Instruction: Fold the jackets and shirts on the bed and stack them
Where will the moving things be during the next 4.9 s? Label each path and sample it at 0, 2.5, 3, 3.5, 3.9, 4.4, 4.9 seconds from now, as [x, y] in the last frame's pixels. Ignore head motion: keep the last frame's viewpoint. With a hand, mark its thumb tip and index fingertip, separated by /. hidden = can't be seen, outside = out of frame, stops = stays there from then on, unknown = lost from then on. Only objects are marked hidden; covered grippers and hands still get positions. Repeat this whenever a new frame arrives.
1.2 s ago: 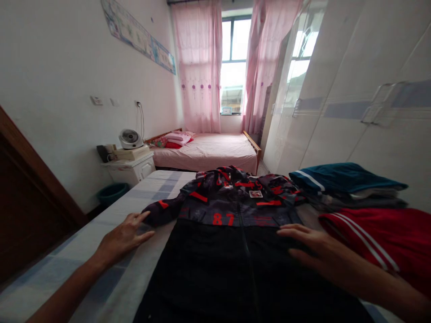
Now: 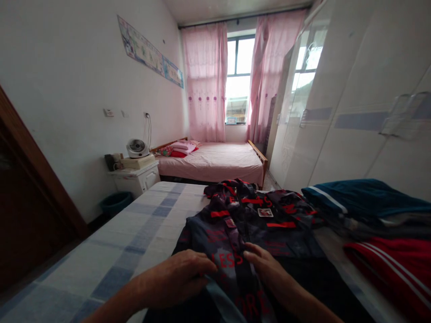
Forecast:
black hooded jacket with red lettering: [253, 256] [246, 250] [246, 235] [243, 234] [244, 235] [242, 236] [245, 253]
left hand: [205, 283]/[221, 285] [178, 225]/[183, 220] [185, 228]/[194, 224] [186, 229]/[189, 232] [189, 228]/[193, 225] [195, 238]/[198, 220] [196, 236]/[198, 221]

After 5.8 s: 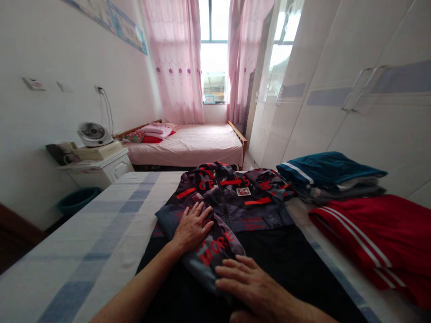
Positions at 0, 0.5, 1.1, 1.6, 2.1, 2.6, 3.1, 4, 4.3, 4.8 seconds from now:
black hooded jacket with red lettering: [232, 240] [232, 230] [227, 225] [227, 226] [226, 224] [227, 228] [230, 230] [229, 233] [226, 227] [221, 210]
right hand: [233, 322]/[214, 287] [290, 188]/[290, 190] [257, 208]/[248, 202] [262, 177]/[260, 179] [244, 218]/[230, 211] [277, 202]/[272, 200] [279, 207]/[272, 193] [278, 210]/[266, 200] [263, 201]/[252, 187] [232, 164]/[233, 165]

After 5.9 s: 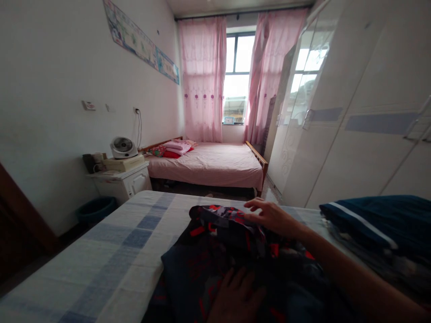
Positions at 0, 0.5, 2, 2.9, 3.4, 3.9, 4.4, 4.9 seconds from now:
black hooded jacket with red lettering: [242, 267] [238, 254] [254, 298] [257, 293] [263, 281] [267, 290] [241, 281] [253, 302]
left hand: outside/[265, 289] outside/[265, 288] outside/[271, 298] [250, 276]/[262, 262] [264, 183]/[273, 179] [264, 276]/[266, 268] [221, 217]/[225, 203] [219, 210]/[216, 207]
right hand: [247, 216]/[244, 208] [248, 172]/[246, 172] outside [281, 225]/[270, 210] [269, 233]/[261, 216] unknown

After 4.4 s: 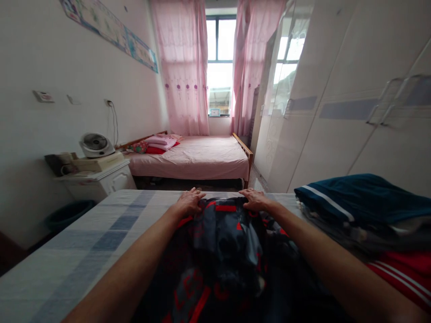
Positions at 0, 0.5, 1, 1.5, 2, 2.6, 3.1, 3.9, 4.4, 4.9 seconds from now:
black hooded jacket with red lettering: [222, 267] [228, 281] outside outside outside outside outside outside outside outside
left hand: [202, 209]/[206, 195] [195, 202]/[193, 200] unknown
right hand: [246, 205]/[239, 192] [262, 200]/[259, 195] unknown

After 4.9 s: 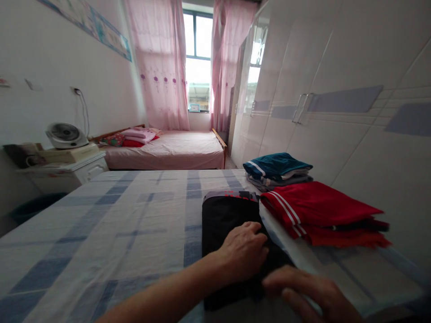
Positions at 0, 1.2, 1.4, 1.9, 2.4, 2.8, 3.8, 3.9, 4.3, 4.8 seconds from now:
black hooded jacket with red lettering: [236, 247] [238, 243] [236, 239] [315, 178] [316, 197] [311, 193] stops
left hand: [267, 248]/[265, 247] [209, 235]/[219, 224] [203, 229]/[210, 215] [201, 226]/[206, 217] [204, 227]/[209, 224] [207, 240]/[213, 233] [185, 218]/[192, 219] stops

